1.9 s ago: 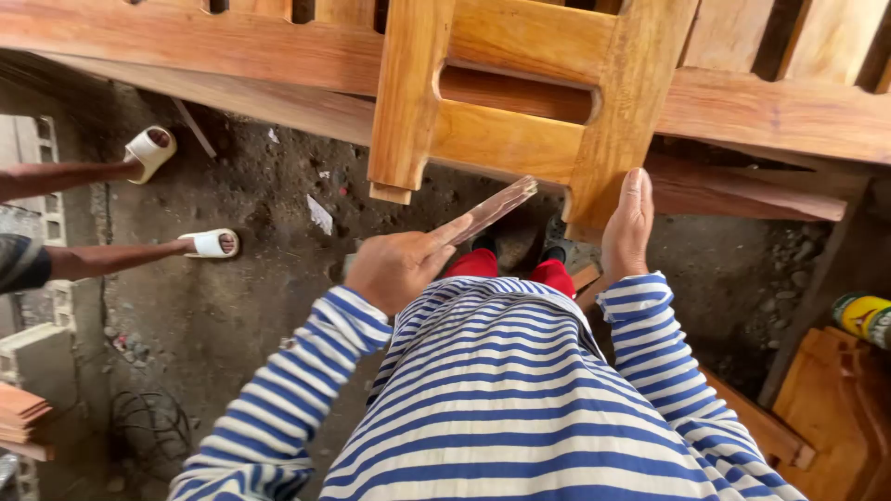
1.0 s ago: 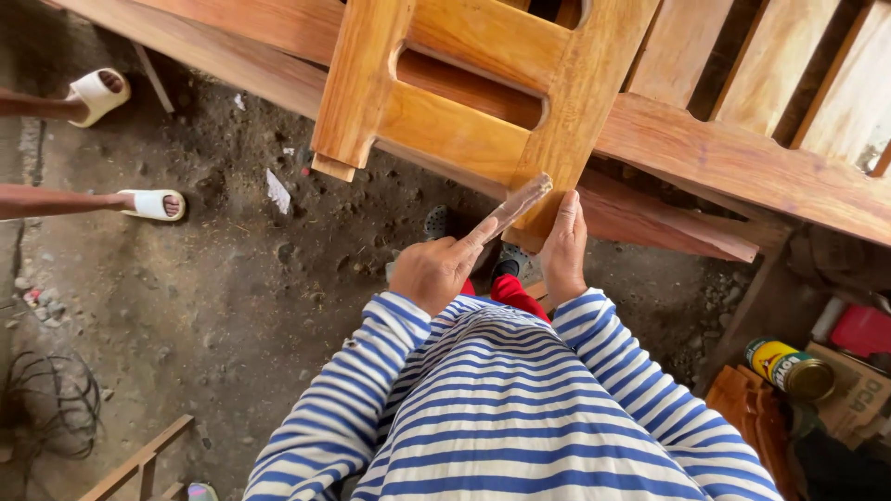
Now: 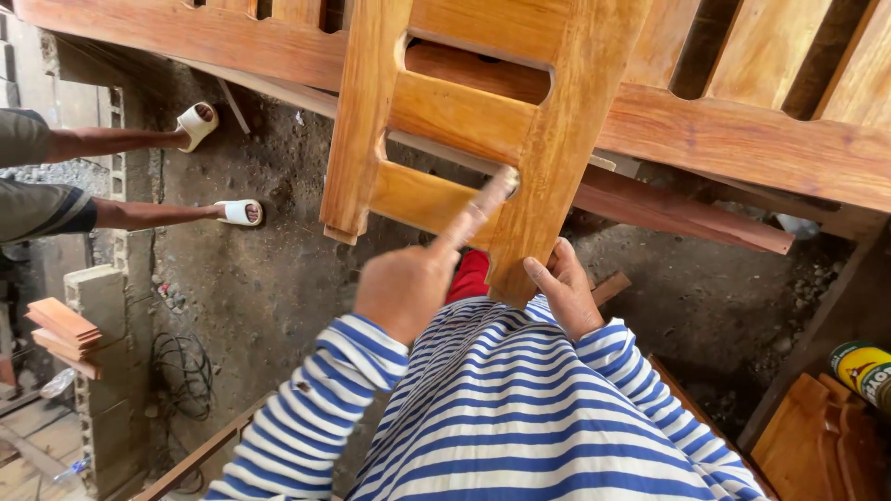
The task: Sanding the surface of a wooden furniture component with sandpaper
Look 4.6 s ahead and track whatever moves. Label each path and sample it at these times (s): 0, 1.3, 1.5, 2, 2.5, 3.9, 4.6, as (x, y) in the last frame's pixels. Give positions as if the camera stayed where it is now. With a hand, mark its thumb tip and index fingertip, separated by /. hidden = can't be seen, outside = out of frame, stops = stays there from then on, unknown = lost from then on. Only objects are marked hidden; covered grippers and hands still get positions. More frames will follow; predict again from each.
small slatted wooden panel: (477, 70) (477, 75) (476, 77) (479, 77) (475, 75) (463, 118) (460, 143)
sandpaper-wrapped stick: (452, 239) (414, 190) (483, 210) (490, 210) (428, 193) (393, 213) (394, 252)
left hand: (440, 242)/(494, 194) (426, 190)/(438, 147) (487, 207)/(502, 165) (506, 219)/(517, 179) (448, 183)/(458, 163) (400, 213)/(398, 186) (396, 267)/(405, 212)
right hand: (531, 257)/(535, 236) (519, 228)/(543, 221) (517, 227)/(543, 221) (519, 227)/(544, 219) (517, 231)/(543, 222) (518, 254)/(548, 242) (532, 246)/(550, 233)

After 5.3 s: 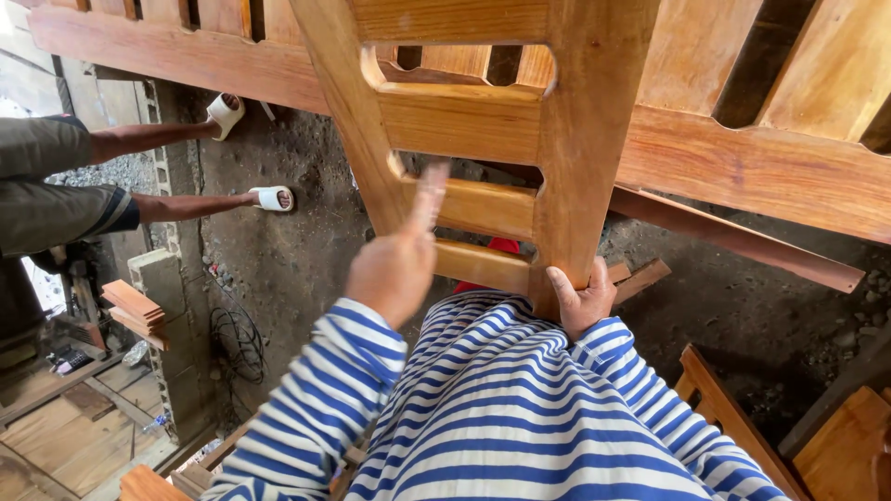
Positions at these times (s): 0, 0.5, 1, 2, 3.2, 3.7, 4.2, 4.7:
small slatted wooden panel: (466, 161) (464, 170) (461, 166) (456, 160) (450, 162) (458, 159) (464, 165) (442, 165)
sandpaper-wrapped stick: (416, 234) (386, 232) (465, 253) (456, 257) (463, 251) (373, 234) (315, 182) (338, 171)
left hand: (431, 229)/(434, 174) (394, 245)/(395, 217) (473, 262)/(495, 203) (470, 276)/(474, 226) (498, 252)/(501, 207) (380, 235)/(371, 177) (292, 154)/(309, 150) (331, 150)/(345, 148)
right hand: (552, 267)/(574, 265) (554, 269)/(575, 267) (554, 268)/(574, 262) (551, 266)/(563, 262) (546, 264)/(560, 261) (546, 266)/(559, 266) (556, 252)/(560, 256) (539, 190)/(545, 199)

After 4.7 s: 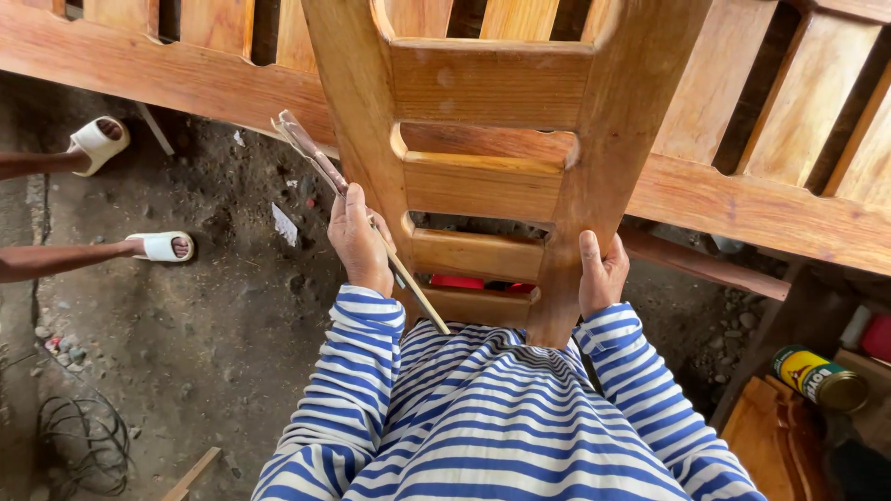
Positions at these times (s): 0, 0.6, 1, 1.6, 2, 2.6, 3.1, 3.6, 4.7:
small slatted wooden panel: (483, 206) (480, 217) (480, 223) (486, 230) (498, 228) (514, 228) (511, 225) (511, 231) (491, 222)
sandpaper-wrapped stick: (358, 212) (362, 211) (348, 249) (437, 260) (440, 251) (482, 263) (419, 233) (439, 225) (459, 240)
left hand: (354, 189)/(364, 188) (363, 190)/(355, 174) (356, 232)/(330, 204) (443, 270)/(425, 229) (449, 263)/(434, 224) (486, 275)/(486, 211) (431, 253)/(408, 215) (451, 212)/(433, 176) (444, 270)/(467, 192)
right hand: (585, 229)/(582, 238) (572, 228)/(569, 242) (575, 241)/(569, 252) (574, 244)/(568, 250) (641, 240)/(670, 241) (657, 31)/(667, 53) (668, 33)/(676, 41) (680, 66)/(696, 89) (688, 54)/(726, 19)

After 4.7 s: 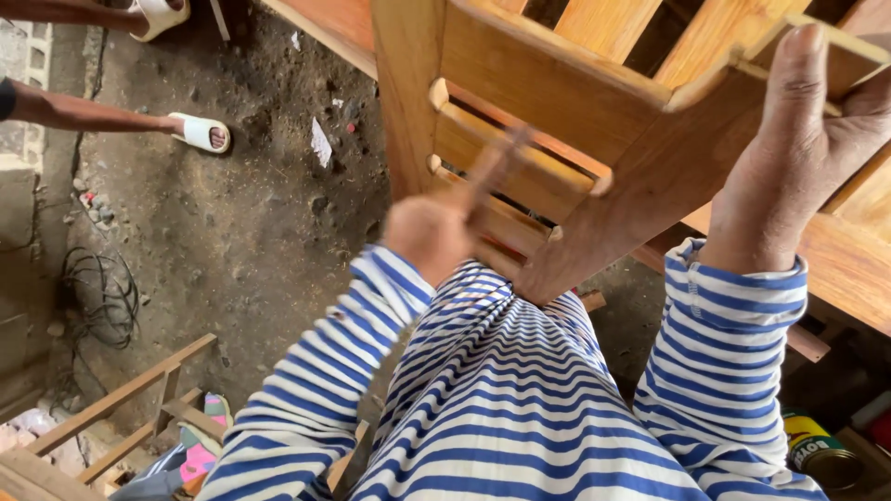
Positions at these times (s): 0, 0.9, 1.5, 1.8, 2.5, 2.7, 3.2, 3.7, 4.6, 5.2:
small slatted wooden panel: (510, 181) (528, 198) (515, 202) (506, 196) (487, 188) (486, 179) (486, 165) (494, 171) (530, 155) (536, 145)
sandpaper-wrapped stick: (473, 195) (482, 224) (459, 245) (411, 202) (386, 166) (478, 258) (525, 222) (405, 183) (435, 166) (572, 185)
left hand: (450, 223)/(496, 143) (470, 243)/(516, 183) (456, 262)/(511, 199) (420, 210)/(470, 155) (405, 164)/(430, 108) (487, 271)/(523, 207) (523, 251)/(535, 200) (411, 205)/(404, 162) (446, 190)/(428, 136) (574, 198)/(610, 115)
right hand: (807, 31)/outside (780, 95)/(802, 122) (719, 158)/(743, 203) (678, 170)/(703, 209) (692, 149)/(714, 189) (704, 137)/(731, 175) outside outside/(779, 23) outside outside

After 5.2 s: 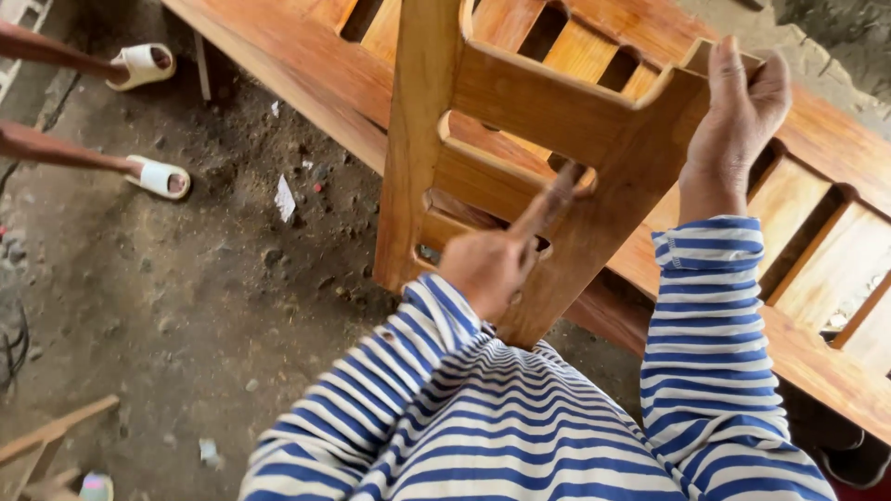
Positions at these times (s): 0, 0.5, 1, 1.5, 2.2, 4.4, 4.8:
sandpaper-wrapped stick: (529, 225) (545, 232) (486, 200) (436, 163) (451, 167) (512, 198) (522, 210)
left hand: (530, 237)/(556, 176) (554, 249)/(555, 198) (501, 207)/(502, 148) (446, 170)/(450, 120) (466, 168)/(457, 120) (530, 192)/(519, 146) (537, 206)/(532, 158)

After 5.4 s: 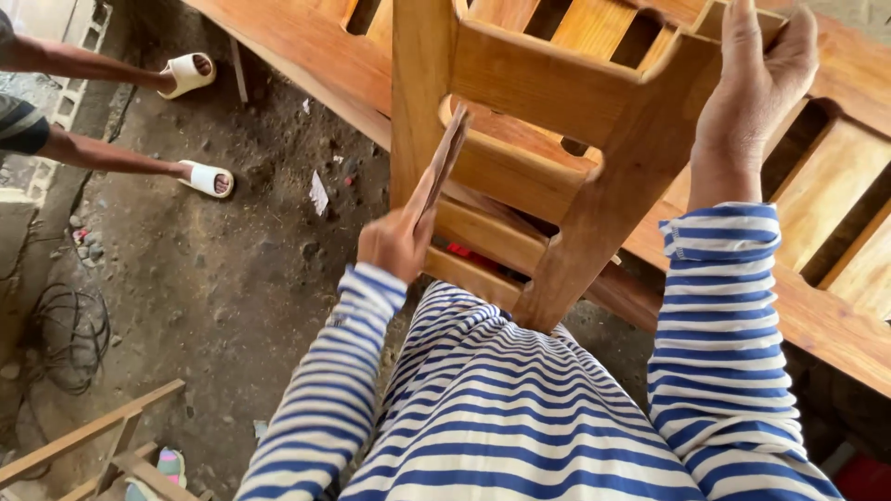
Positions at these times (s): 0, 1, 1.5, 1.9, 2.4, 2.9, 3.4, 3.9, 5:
small slatted wooden panel: (508, 191) (494, 175) (489, 174) (488, 180) (488, 181) (494, 177) (512, 153) (515, 156) (531, 109)
sandpaper-wrapped stick: (427, 192) outside outside outside outside stops
left hand: (432, 214)/(423, 172) outside outside unknown
right hand: outside/(749, 45) (739, 9)/(742, 49) (747, 32)/(745, 61) (751, 47)/(749, 73) (750, 36)/(750, 69) (757, 31)/(747, 65) (818, 0)/(813, 47) (670, 244)/(651, 263) (558, 299)/(556, 302)

